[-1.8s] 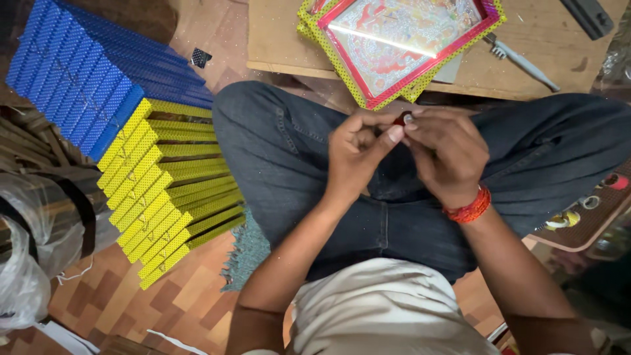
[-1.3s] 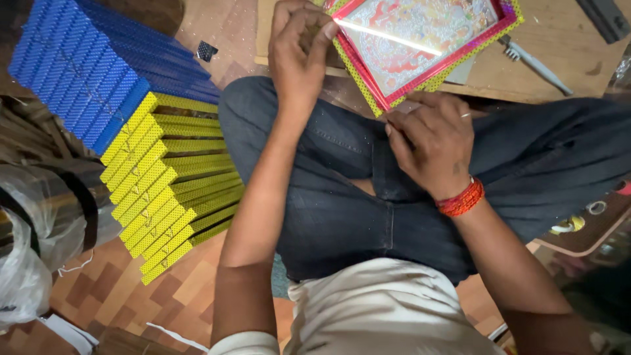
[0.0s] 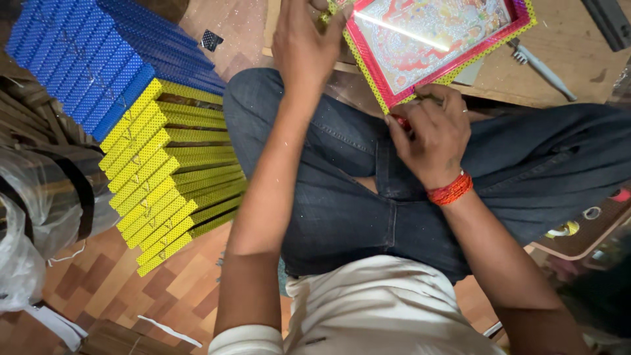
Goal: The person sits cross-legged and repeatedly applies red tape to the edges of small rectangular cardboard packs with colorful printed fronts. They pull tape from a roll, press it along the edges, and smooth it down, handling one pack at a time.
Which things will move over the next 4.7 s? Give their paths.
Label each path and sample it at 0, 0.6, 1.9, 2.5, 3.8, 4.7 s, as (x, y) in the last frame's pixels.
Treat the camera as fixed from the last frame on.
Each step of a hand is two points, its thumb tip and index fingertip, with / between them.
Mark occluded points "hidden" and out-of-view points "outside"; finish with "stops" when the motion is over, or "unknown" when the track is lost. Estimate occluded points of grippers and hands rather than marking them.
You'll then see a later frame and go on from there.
red tape roll: (402, 123) (429, 132) (448, 113) (459, 119) (441, 46) (493, 87)
yellow-edged pack with colorful print: (434, 35) (440, 34) (439, 38) (434, 2) outside hidden
left hand: (344, 11)/(316, 4) (387, 114)/(399, 83) (392, 135)/(397, 103) (378, 101)/(363, 87) outside (432, 44)/(424, 41)
right hand: (390, 120)/(398, 109) (418, 129)/(427, 121) (454, 107)/(462, 94) (466, 118)/(474, 98) (450, 50)/(466, 23) (476, 87)/(489, 76)

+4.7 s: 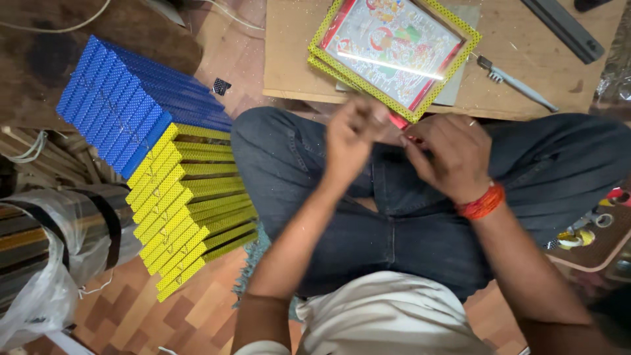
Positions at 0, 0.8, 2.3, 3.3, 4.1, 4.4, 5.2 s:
red tape roll: (417, 140) (424, 111) (441, 118) (456, 57) (394, 129) (384, 136) (375, 132)
yellow-edged pack with colorful print: (394, 45) (396, 38) (402, 52) (387, 50) (380, 47) (380, 55) (373, 54)
left hand: (384, 112)/(380, 109) (318, 29)/(313, 30) (396, 128)/(402, 91) (380, 137)/(374, 110) (384, 125)/(388, 121) (317, 60)/(312, 58) (309, 51)/(300, 49)
right hand: (409, 140)/(412, 134) (419, 109)/(417, 98) (435, 121)/(440, 111) (468, 51)/(471, 40) (393, 135)/(399, 131) (374, 134)/(376, 127) (359, 129)/(356, 116)

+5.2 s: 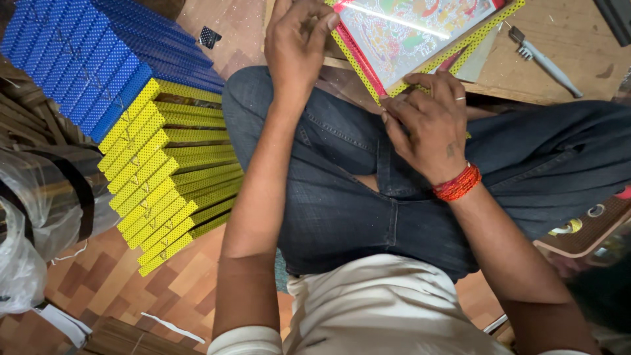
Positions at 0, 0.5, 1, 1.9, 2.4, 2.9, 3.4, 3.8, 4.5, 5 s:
red tape roll: (405, 123) (398, 119) (418, 130) (446, 82) outside (484, 103) (471, 112) (488, 107) hidden hidden
yellow-edged pack with colorful print: (414, 25) (416, 28) (414, 36) (408, 36) (417, 13) (424, 13) (441, 10) (441, 10) (439, 13) (443, 11)
left hand: (335, 13)/(323, 9) (340, 22)/outside (374, 109)/(381, 77) (365, 132)/(371, 107) (354, 102)/(353, 88) (340, 26)/(342, 10) (453, 114)/(454, 104) (357, 21)/(351, 22) (346, 15)/(336, 13) (347, 2)/outside
right hand: (385, 116)/(384, 101) (391, 118)/(393, 108) (404, 124)/(412, 119) (455, 76)/(468, 75) outside (494, 97)/(498, 78) (480, 123)/(492, 114) (485, 105)/(488, 103) (488, 107)/(476, 93) (477, 110)/(467, 93)

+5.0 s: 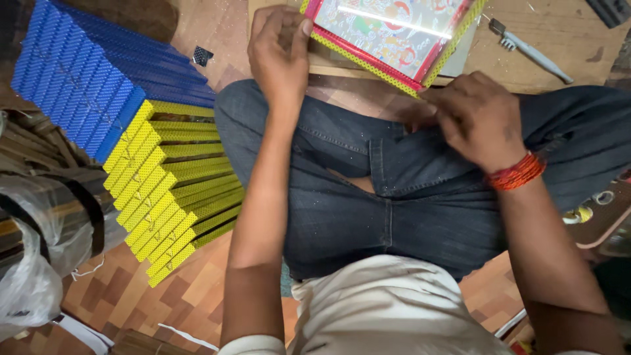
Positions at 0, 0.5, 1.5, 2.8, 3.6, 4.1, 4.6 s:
red tape roll: hidden (419, 117) (429, 116) (401, 119) hidden hidden (363, 103)
yellow-edged pack with colorful print: (394, 22) (398, 24) (404, 38) (387, 20) (377, 16) stops
left hand: (308, 21)/(299, 20) outside (382, 131)/(405, 85) (390, 130)/(390, 108) (295, 5)/(288, 9) (299, 6)/(285, 12) unknown
right hand: (440, 109)/(428, 95) (412, 119)/(411, 104) (423, 114)/(431, 108) (402, 130)/(413, 119) (356, 103)/(353, 89) (353, 104)/(353, 92) (359, 104)/(355, 89)

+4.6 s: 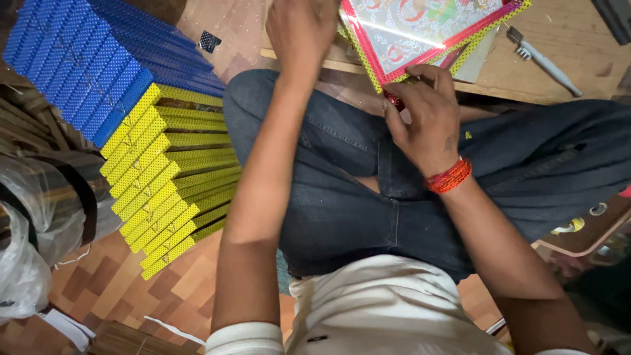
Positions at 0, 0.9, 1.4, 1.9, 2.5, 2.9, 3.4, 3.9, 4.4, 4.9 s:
red tape roll: (394, 102) (409, 107) (409, 106) (420, 100) (457, 81) (456, 79) (447, 71) (428, 98) hidden hidden
yellow-edged pack with colorful print: (419, 18) (420, 25) (414, 29) (416, 33) (412, 6) outside hidden hidden hidden hidden
yellow-edged pack with colorful print: (435, 2) (435, 2) (435, 2) (435, 2) (435, 2) (435, 2) (435, 2) (435, 2) (434, 13) (435, 18)
right hand: (389, 102)/(388, 87) (399, 103)/(408, 99) (401, 102)/(409, 95) (422, 92)/(435, 84) (468, 76)/(481, 69) (466, 75)/(477, 66) (445, 82)/(470, 59) (432, 106)/(441, 106) (460, 113)/(462, 103) (457, 111)/(459, 101)

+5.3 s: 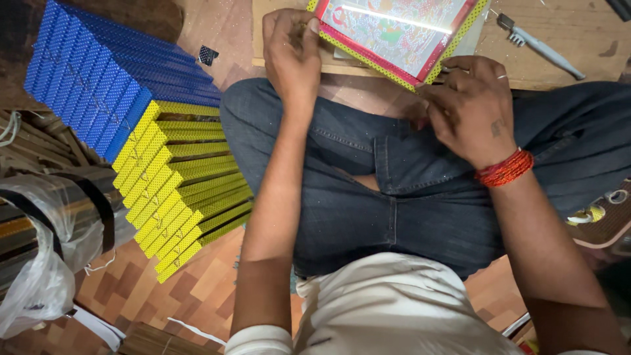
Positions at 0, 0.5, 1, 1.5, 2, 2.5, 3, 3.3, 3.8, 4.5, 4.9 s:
red tape roll: hidden (430, 102) (443, 107) (445, 103) (466, 26) (432, 104) (412, 103) (434, 105) hidden hidden (449, 88)
yellow-edged pack with colorful print: (398, 20) (399, 20) (412, 43) (405, 43) (385, 36) (395, 26) (399, 16) (399, 16) (405, 21) (404, 23) (407, 29)
left hand: (319, 23)/(308, 18) (323, 22)/outside (403, 101)/(395, 54) (397, 132)/(415, 88) (387, 134)/(383, 102) (332, 67)/(332, 42) (401, 111)/(403, 96) (371, 70)/(369, 71) (349, 39)/(344, 33) (353, 31)/(315, 9) (427, 63)/(394, 25)
right hand: (429, 104)/(428, 94) (424, 105)/(424, 92) (437, 110)/(446, 98) (438, 103)/(450, 95) (474, 26)/(476, 15) (439, 104)/(441, 87) (421, 115)/(424, 104) (429, 111)/(428, 103) (448, 91)/(439, 83) (444, 90)/(441, 85) (444, 92)/(449, 85)

